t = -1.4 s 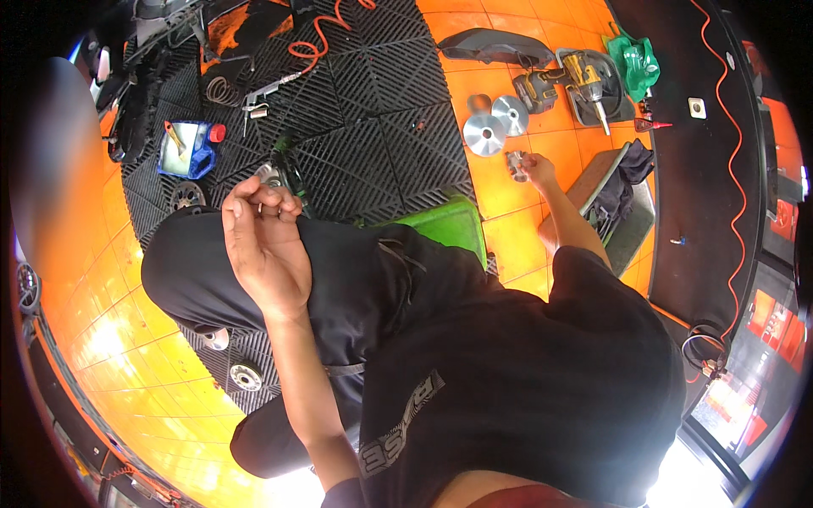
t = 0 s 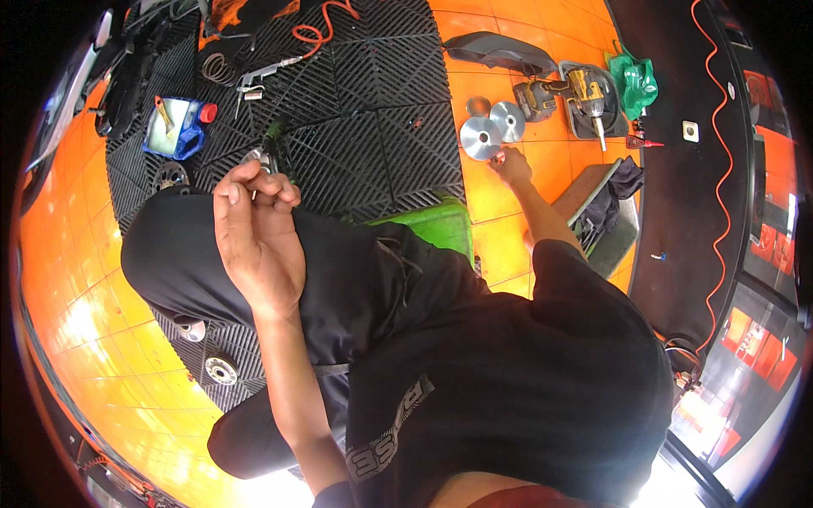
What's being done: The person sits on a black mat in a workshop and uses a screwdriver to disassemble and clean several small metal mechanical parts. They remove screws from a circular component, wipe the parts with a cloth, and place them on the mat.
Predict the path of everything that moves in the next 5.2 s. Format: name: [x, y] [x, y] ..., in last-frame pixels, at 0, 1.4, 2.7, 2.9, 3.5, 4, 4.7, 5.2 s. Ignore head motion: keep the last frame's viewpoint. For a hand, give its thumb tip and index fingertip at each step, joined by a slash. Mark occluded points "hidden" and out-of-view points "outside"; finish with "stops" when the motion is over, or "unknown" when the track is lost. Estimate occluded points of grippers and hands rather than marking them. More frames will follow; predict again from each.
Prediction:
small round metal plate: [497, 160] hidden hidden [506, 176] [506, 176] [506, 176] [506, 176] hidden
metal air blow gun with coiled orange hose: [258, 76] hidden [196, 121] [181, 163] [181, 215] [157, 262] [130, 309] [52, 324]
steel pulley disc with long shaft: [259, 160] [259, 160] [259, 160] [264, 171] [256, 179] [219, 205] [220, 226] [182, 224]
left hand: [225, 193]/[251, 166] outside/[251, 472] [196, 248]/[194, 242] [256, 187]/[239, 167] [254, 183]/[241, 175] [203, 235]/[206, 229] [227, 235]/[220, 237] [185, 228]/[195, 232]
right hand: [491, 163]/[497, 158] [333, 115]/[323, 104] [288, 72]/[289, 60] [309, 102]/[306, 94] [308, 156]/[306, 134] [302, 187]/[291, 163] [288, 217]/[268, 194] [291, 137]/[294, 29]

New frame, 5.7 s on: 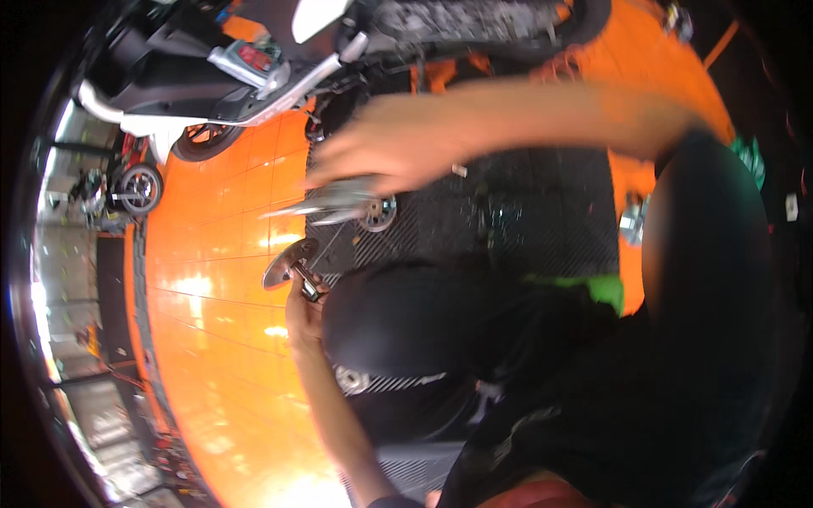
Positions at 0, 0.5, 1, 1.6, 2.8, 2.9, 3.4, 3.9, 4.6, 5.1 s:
metal air blow gun with coiled orange hose: [333, 202] [240, 325] [244, 344] [242, 349] [248, 318] [258, 320] [243, 326] [236, 314] [226, 310] [221, 304]
steel pulley disc with long shaft: [293, 264] [291, 309] [226, 318] [218, 339] [230, 342] [230, 342] [227, 338] [228, 329] stops
left hand: [292, 272]/[308, 272] [275, 300]/[286, 298] [231, 308]/[239, 309] [226, 327]/[230, 318] [231, 324]/[233, 319] [231, 324]/[233, 317] [232, 321]/[235, 315] [237, 316]/[244, 309] [240, 316]/[251, 311] [233, 321]/[239, 317]
right hand: [363, 204]/[311, 186] [235, 349]/[223, 323] [255, 360]/[250, 329] [254, 366]/[257, 338] [258, 330]/[261, 306] [270, 333]/[273, 308] [252, 341]/[259, 319] [246, 333]/[256, 309] [236, 327]/[244, 305] [228, 323]/[240, 301]

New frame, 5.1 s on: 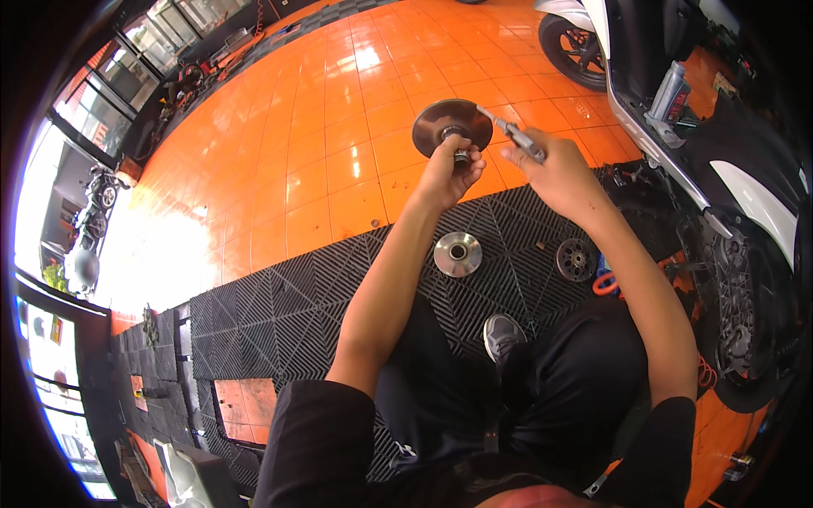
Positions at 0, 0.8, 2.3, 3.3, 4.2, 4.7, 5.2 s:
metal air blow gun with coiled orange hose: [521, 138] [523, 144] [512, 148] [499, 169] [491, 172] [509, 150] [521, 150]
steel pulley disc with long shaft: [452, 131] [444, 125] [447, 128] [467, 137] [477, 134] [453, 129] [456, 120]
left hand: [464, 139]/[470, 146] [453, 133]/[459, 138] [461, 142]/[465, 150] [482, 160]/[473, 179] [488, 165]/[468, 166] [470, 147]/[469, 157] [472, 136]/[476, 142]
right hand: [504, 151]/[523, 160] [507, 157]/[528, 168] [494, 163]/[518, 174] [501, 180]/[519, 183] [498, 181]/[512, 179] [515, 161]/[530, 162] [513, 169]/[533, 174]

